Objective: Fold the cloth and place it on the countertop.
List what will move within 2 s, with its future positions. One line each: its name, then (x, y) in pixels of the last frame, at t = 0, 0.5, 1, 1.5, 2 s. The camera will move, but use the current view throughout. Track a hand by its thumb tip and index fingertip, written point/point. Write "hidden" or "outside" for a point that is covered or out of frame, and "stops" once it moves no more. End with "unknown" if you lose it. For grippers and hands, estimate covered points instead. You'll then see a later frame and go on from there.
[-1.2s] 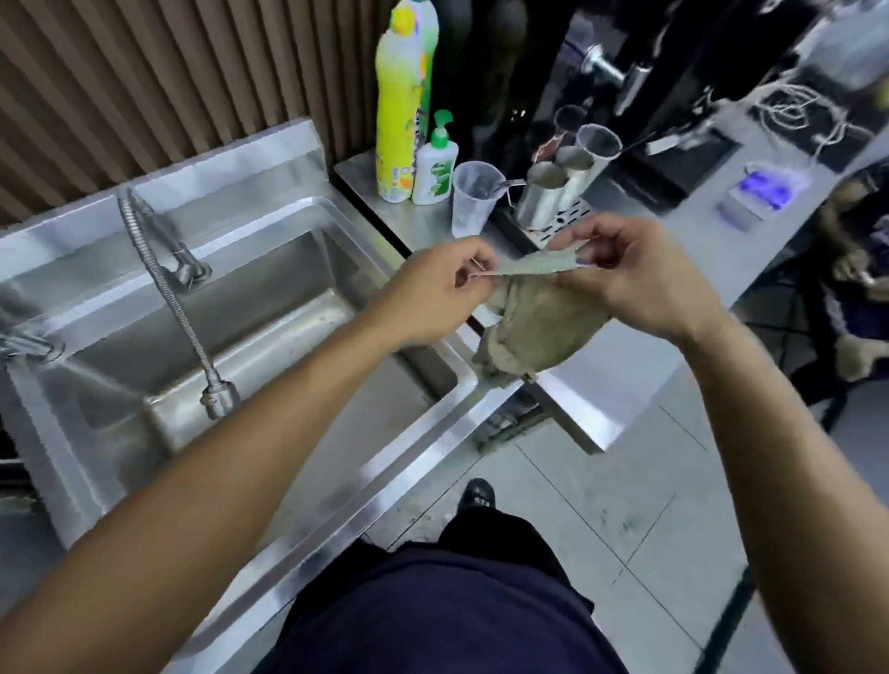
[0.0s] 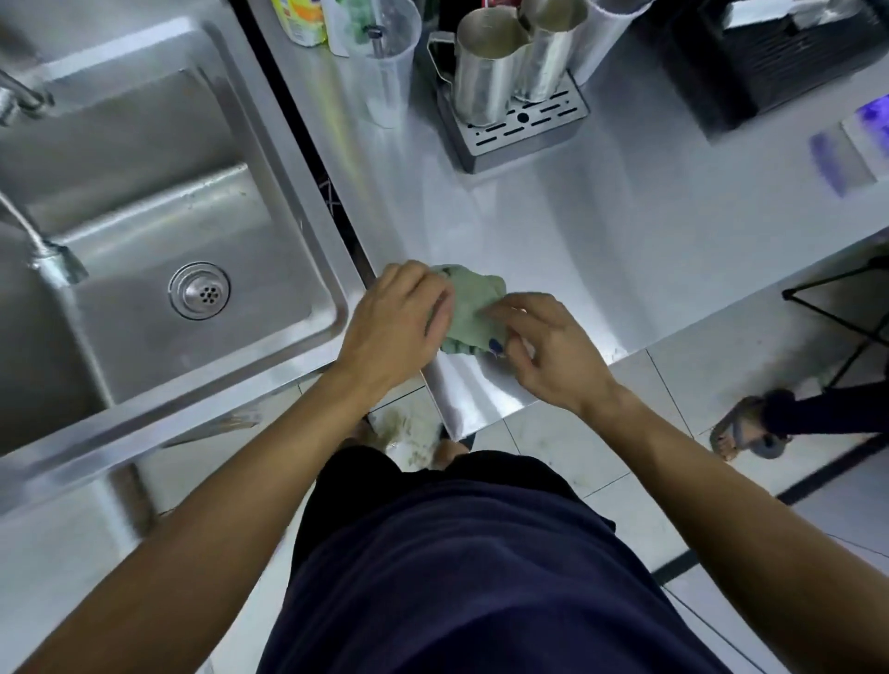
left hand: (440, 302)/(443, 293) (448, 328)/(434, 280) (448, 340)/(433, 293) (448, 343)/(433, 298) (451, 348)/(435, 301)
right hand: (512, 334)/(491, 318) (479, 342)/(452, 303) (467, 341)/(468, 299) (466, 347)/(467, 304) (468, 353)/(466, 306)

